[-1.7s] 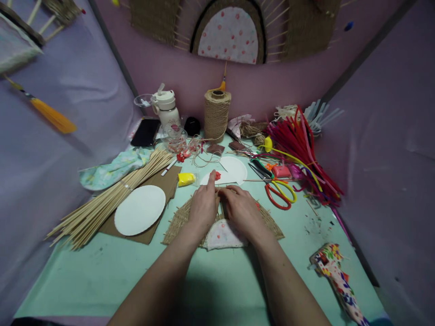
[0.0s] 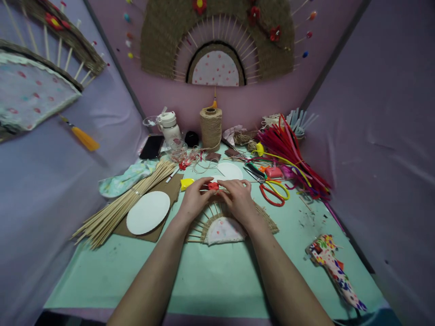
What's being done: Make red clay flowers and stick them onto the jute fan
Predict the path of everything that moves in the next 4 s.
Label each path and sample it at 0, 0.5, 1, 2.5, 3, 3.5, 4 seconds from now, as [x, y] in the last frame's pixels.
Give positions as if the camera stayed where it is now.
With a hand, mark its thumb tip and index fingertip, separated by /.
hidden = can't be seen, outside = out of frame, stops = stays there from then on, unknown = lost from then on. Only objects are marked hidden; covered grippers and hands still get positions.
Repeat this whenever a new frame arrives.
left hand: [215, 190]/[214, 180] [218, 192]/[220, 187] [212, 182]/[213, 177] [179, 179]/[204, 172] [175, 181]/[198, 173] stops
right hand: [220, 190]/[216, 182] [221, 191]/[220, 190] [239, 182]/[240, 180] [194, 225]/[192, 197] [191, 233]/[189, 200] [189, 245]/[191, 197] [190, 246]/[191, 197]

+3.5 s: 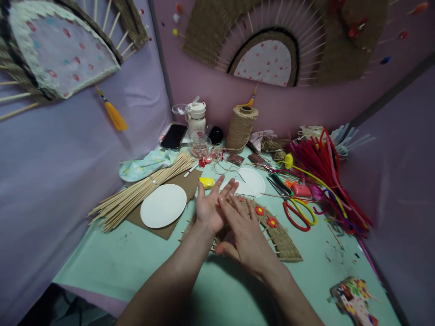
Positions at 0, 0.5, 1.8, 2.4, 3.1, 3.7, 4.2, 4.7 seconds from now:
small red clay piece: hidden hidden [228, 213] [245, 198] [237, 199] [233, 196] hidden hidden
left hand: [200, 179]/[224, 176] [202, 179]/[226, 175] [211, 179]/[237, 179] [236, 190]/[233, 187] [237, 195]/[240, 193] [234, 195]/[234, 192] [230, 192]/[231, 189] [240, 190]/[242, 194]
right hand: [210, 257]/[215, 202] [211, 259]/[217, 202] [230, 212]/[226, 210] [250, 199]/[245, 196] [241, 202]/[236, 200] [240, 188]/[238, 185] [233, 183]/[231, 185] [242, 191]/[243, 192]

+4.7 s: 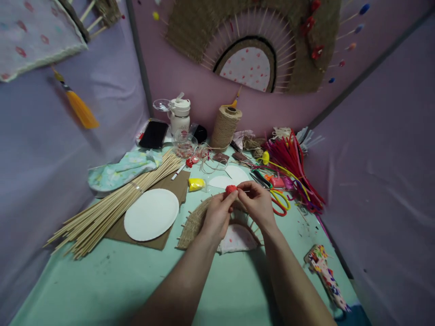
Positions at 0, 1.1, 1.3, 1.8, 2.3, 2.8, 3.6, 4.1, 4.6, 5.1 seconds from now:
red clay lump: [231, 189] [226, 179] stops
small red clay piece: hidden [266, 192] [257, 192] hidden hidden hidden hidden hidden [211, 216] hidden
left hand: [237, 189]/[237, 192] [220, 177]/[235, 177] [220, 178]/[235, 179] [206, 184]/[225, 180] [199, 185]/[221, 180] [198, 185]/[220, 180] [193, 186]/[218, 179] [201, 188]/[220, 180] [202, 188]/[219, 180] [193, 188]/[215, 180]
right hand: [237, 189]/[237, 190] [271, 190]/[266, 189] [262, 190]/[254, 189] [227, 206]/[225, 188] [222, 208]/[222, 188] [223, 223]/[217, 198] [208, 244]/[206, 205] [220, 239]/[217, 205] [217, 234]/[221, 198] [203, 282]/[210, 216]

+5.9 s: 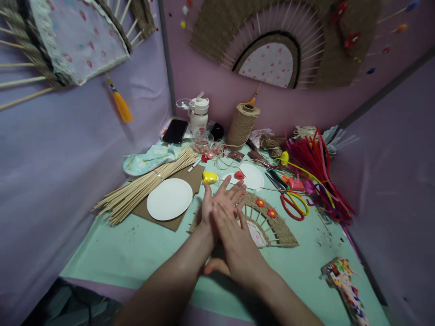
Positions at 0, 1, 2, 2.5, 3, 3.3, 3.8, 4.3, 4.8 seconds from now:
left hand: [206, 180]/[230, 174] [210, 181]/[235, 177] [214, 180]/[240, 179] [224, 182]/[240, 178] [241, 194]/[244, 182] [232, 186]/[244, 181] [215, 179]/[238, 175] [217, 180]/[241, 178] [217, 180]/[242, 180]
right hand: [206, 262]/[217, 208] [214, 248]/[224, 204] [233, 218]/[228, 207] [234, 221]/[230, 207] [234, 222]/[239, 197] [225, 230]/[238, 196] [218, 257]/[228, 207] [230, 233]/[239, 198] [233, 212]/[231, 200]

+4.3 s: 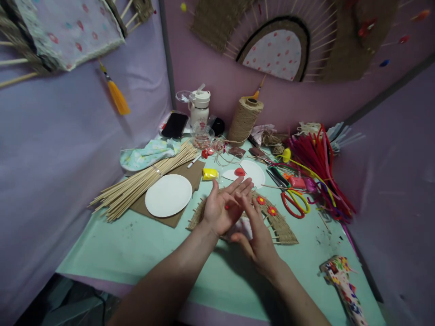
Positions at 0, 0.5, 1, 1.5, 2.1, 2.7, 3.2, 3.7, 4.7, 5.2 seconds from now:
small red clay piece: [227, 207] [229, 211] [247, 189] [245, 191] stops
left hand: [218, 177]/[242, 176] [217, 178]/[242, 178] [217, 183]/[226, 183] [220, 185]/[226, 186] [220, 186]/[226, 186] [220, 187]/[226, 187] [220, 187]/[226, 187] [221, 187]/[227, 187] [238, 174]/[243, 166] [241, 172]/[243, 171]
right hand: [230, 232]/[240, 196] [233, 210]/[231, 198] [253, 189]/[251, 178] [250, 191]/[246, 177] [254, 193]/[250, 180] [250, 193]/[246, 188] [251, 194]/[246, 189] [250, 196]/[245, 191] [261, 181]/[257, 174] [244, 173]/[243, 173]

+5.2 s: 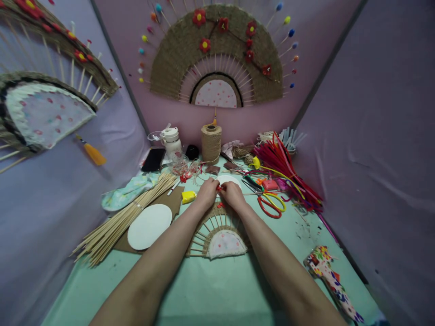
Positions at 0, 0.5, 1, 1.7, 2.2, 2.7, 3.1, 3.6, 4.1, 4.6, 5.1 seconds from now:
red clay lump: [220, 187] [220, 188] [219, 190] [215, 189] [215, 189] [215, 189] [215, 189] [216, 190] [216, 187] [209, 188] [209, 188]
small red clay piece: hidden hidden [232, 183] [214, 219] [215, 213] [218, 205] [216, 211] [209, 207] [208, 206] [206, 202] [199, 217]
left hand: [217, 189]/[220, 187] [218, 190]/[220, 189] [224, 191]/[223, 185] [219, 207]/[223, 208] [219, 211]/[217, 198] [221, 212]/[216, 202] [219, 209]/[219, 205] [209, 204]/[209, 205] [206, 206]/[206, 202] [205, 202]/[206, 197] [190, 198]/[207, 192]
right hand: [221, 189]/[221, 189] [219, 190]/[219, 190] [229, 178]/[229, 181] [219, 217]/[214, 206] [226, 211]/[219, 204] [223, 214]/[217, 212] [231, 195]/[230, 196] [220, 189]/[219, 190] [224, 191]/[217, 190] [219, 195]/[215, 193] [201, 229]/[202, 201]

